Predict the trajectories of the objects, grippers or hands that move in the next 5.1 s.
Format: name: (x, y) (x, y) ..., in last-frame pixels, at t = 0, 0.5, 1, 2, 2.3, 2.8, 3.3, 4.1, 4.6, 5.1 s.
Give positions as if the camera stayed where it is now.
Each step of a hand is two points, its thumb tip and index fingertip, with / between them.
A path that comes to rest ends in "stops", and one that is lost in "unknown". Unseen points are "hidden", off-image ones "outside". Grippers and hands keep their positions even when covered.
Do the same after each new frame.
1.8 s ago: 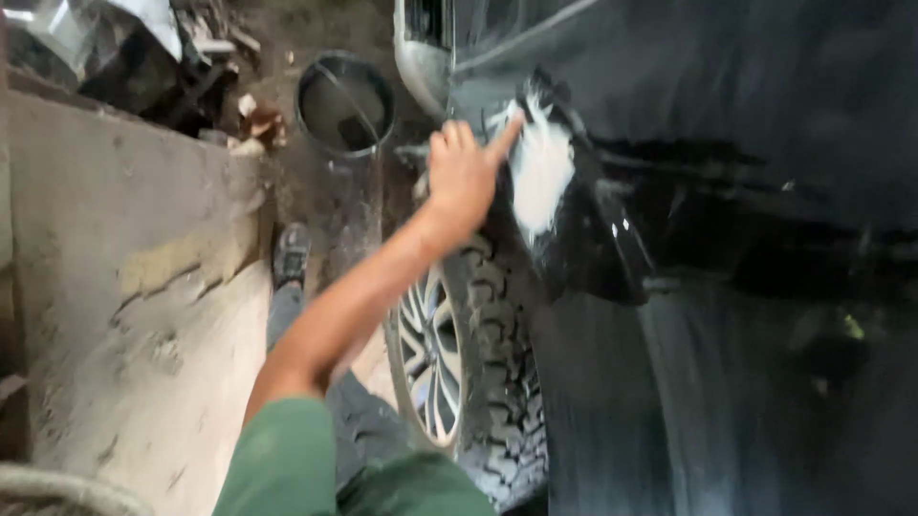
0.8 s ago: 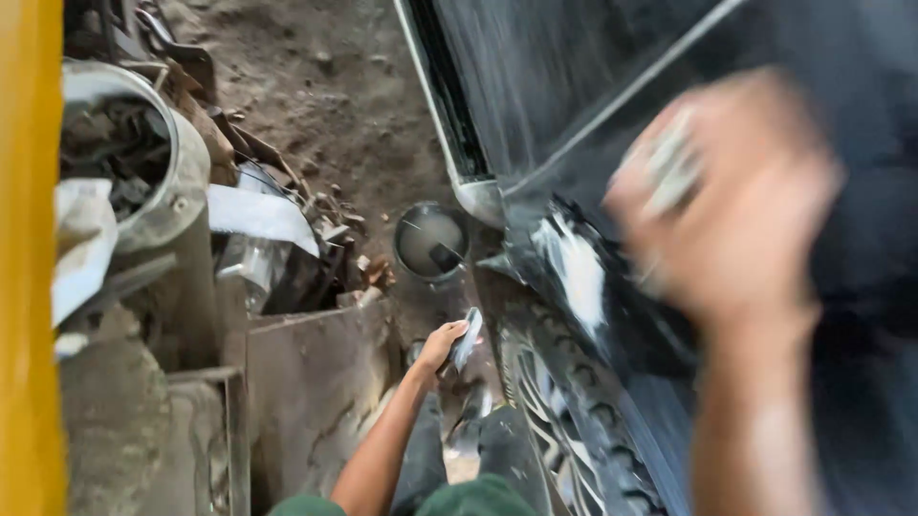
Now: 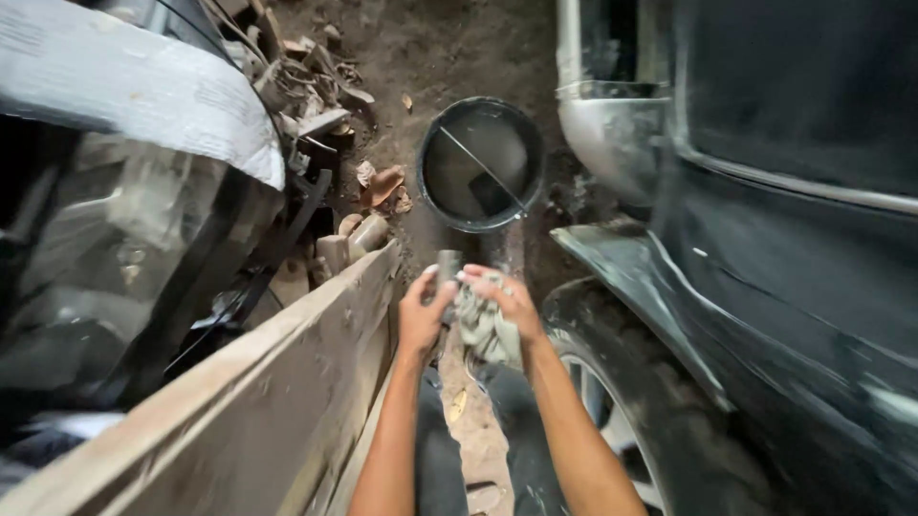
sanding block with sandpaper: (448, 277) (460, 305) (453, 322) (868, 410) (868, 348) (890, 470) (900, 355) (892, 344) (847, 433) (868, 308)
light grey rag: (485, 324) (491, 282) (497, 246) hidden hidden hidden hidden hidden hidden hidden
left hand: (452, 291)/(438, 272) (467, 312)/(452, 294) (446, 315)/(449, 305) (885, 481)/(845, 410) (880, 397)/(836, 330) (903, 468)/(894, 404) (915, 400)/(877, 330) (899, 419)/(866, 344) (873, 436)/(855, 368) (867, 367)/(835, 308)
right hand: (481, 283)/(472, 265) (471, 222)/(471, 186) (507, 241)/(493, 238) unknown

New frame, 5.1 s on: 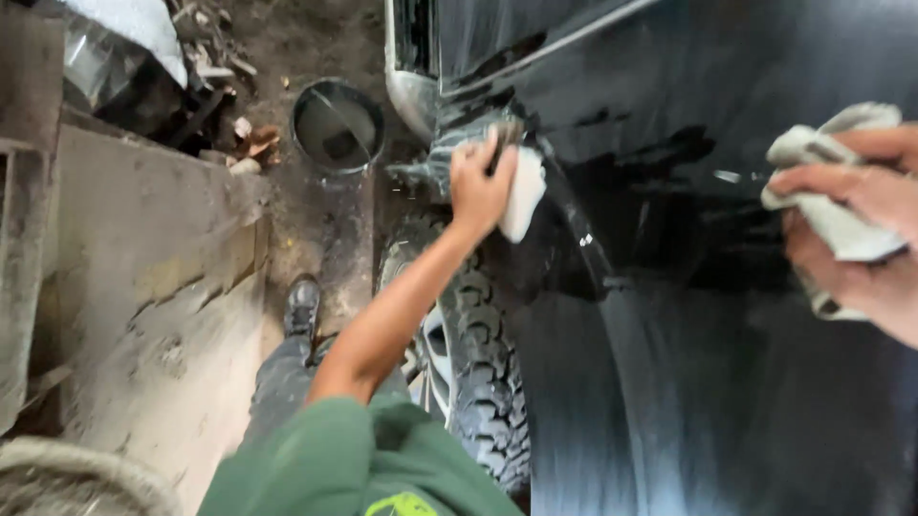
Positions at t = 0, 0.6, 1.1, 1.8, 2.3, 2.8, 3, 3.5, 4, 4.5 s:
sanding block with sandpaper: (503, 143) (520, 210) (521, 136) (518, 131) (523, 213) (508, 186) (521, 205) (539, 173) (541, 160) (544, 194)
light grey rag: (835, 208) (839, 211) (836, 205) (810, 155) (808, 168) (794, 183) (818, 172) (833, 170) (832, 177) (842, 180)
left hand: (515, 175)/(495, 150) (526, 210)/(510, 178) (532, 169)/(515, 140) (522, 171)/(512, 148) (533, 220)/(516, 183) (521, 198)/(504, 166) (532, 224)/(512, 192) (547, 185)/(528, 151) (550, 192)/(531, 182) (549, 207)/(528, 179)
right hand: (801, 218)/(792, 188) (800, 219)/(795, 186) (802, 218)/(794, 182) (777, 198)/(788, 156) (785, 214)/(826, 159) (782, 192)/(797, 159) (790, 172)/(804, 150) (799, 167)/(813, 151) (796, 172)/(810, 154) (795, 183)/(808, 164)

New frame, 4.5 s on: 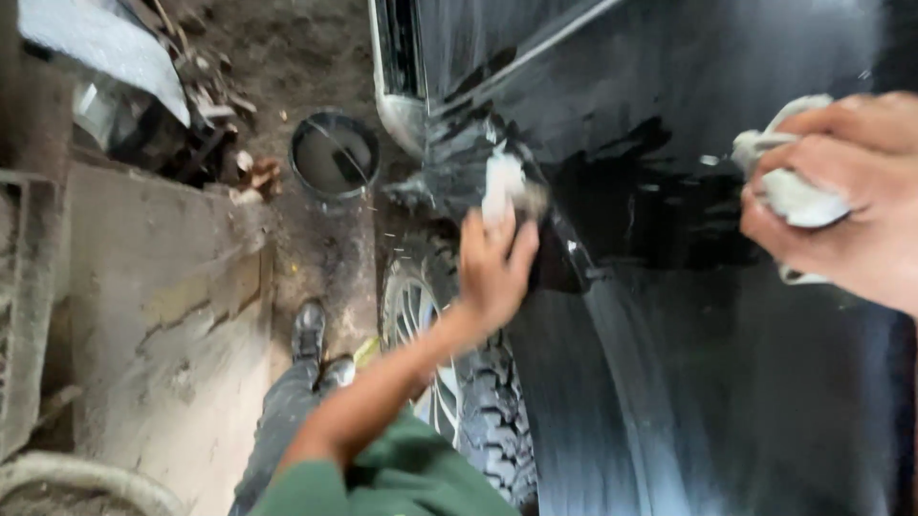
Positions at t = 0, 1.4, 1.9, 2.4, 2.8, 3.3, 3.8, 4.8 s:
sanding block with sandpaper: (525, 209) (516, 187) (513, 168) (521, 204) (510, 158) (515, 187) (526, 254) (504, 175)
light grey rag: (795, 189) (789, 205) (814, 199) (818, 205) (805, 198) (806, 185) (798, 198) (764, 172)
left hand: (530, 222)/(509, 196) (526, 208)/(506, 181) (527, 201)/(507, 177) (527, 225)/(510, 199) (523, 201)/(507, 184) (519, 224)/(499, 195) (540, 259)/(514, 229) (516, 196)/(495, 174)
right hand: (753, 193)/(762, 175) (751, 205)/(764, 188) (769, 204)/(782, 186) (773, 214)/(785, 197) (764, 210)/(774, 194) (763, 195)/(779, 174) (756, 199)/(765, 180) (736, 176)/(745, 154)

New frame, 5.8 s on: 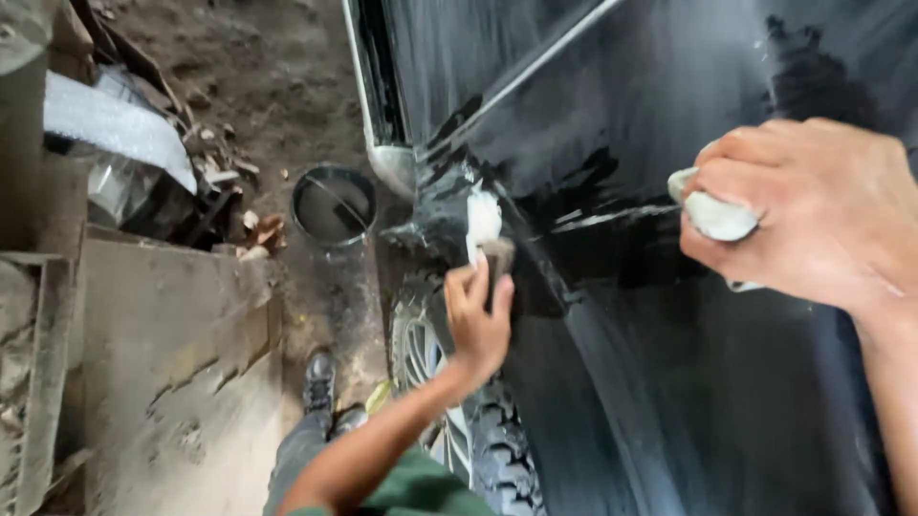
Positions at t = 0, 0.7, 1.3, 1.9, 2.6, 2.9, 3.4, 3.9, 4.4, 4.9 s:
sanding block with sandpaper: (495, 267) (513, 242) (503, 249) (495, 199) (493, 204) (496, 228) (487, 194) (512, 258) (507, 257) (502, 192)
light grey rag: (717, 214) (737, 211) (726, 212) (739, 207) (725, 212) (730, 204) (724, 202) (731, 194) (722, 208) (732, 209)
left hand: (505, 271)/(482, 245) (518, 251)/(500, 224) (511, 254)/(488, 224) (506, 226)/(488, 199) (509, 234)/(488, 210) (507, 242)/(487, 218) (504, 216)/(481, 198) (518, 263)/(491, 235) (514, 261)/(492, 233) (514, 221)/(494, 203)
right hand: (693, 209)/(711, 203) (709, 210)/(721, 197) (700, 201)/(721, 197) (706, 212)/(723, 200) (697, 212)/(711, 200) (702, 203)/(714, 190) (696, 204)/(709, 191) (703, 197)/(718, 183) (700, 210)/(708, 195) (700, 213)/(716, 200)

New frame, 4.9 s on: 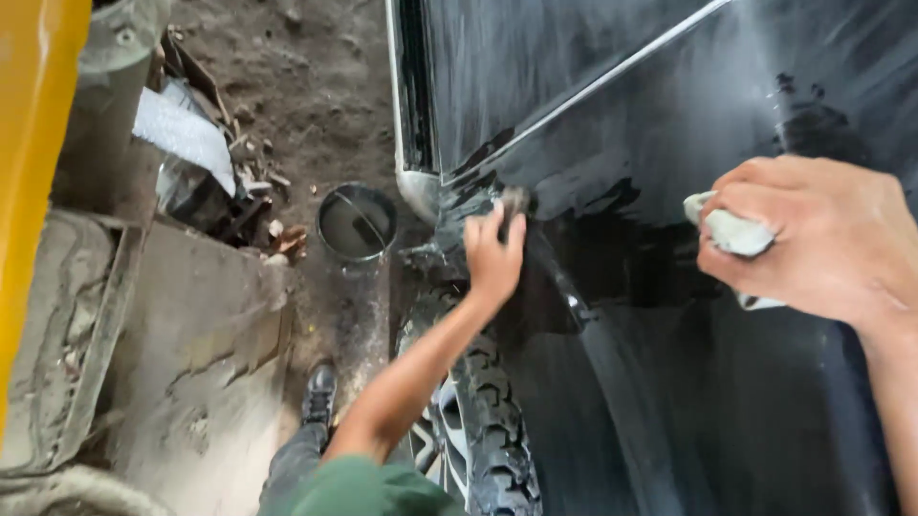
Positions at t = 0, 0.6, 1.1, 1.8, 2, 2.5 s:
sanding block with sandpaper: (511, 208) (519, 286) (509, 227) (497, 252) (493, 227) (509, 267)
light grey rag: (736, 232) (734, 226) (737, 235) (758, 229) stops
left hand: (522, 236)/(503, 218) (528, 290)/(507, 265) (520, 248)/(502, 228) (507, 261)/(485, 238) (506, 253)/(484, 231) (515, 272)/(493, 245)
right hand: (706, 235)/(721, 223) (706, 228)/(722, 221) (695, 233)/(725, 221) (720, 231)/(743, 230) stops

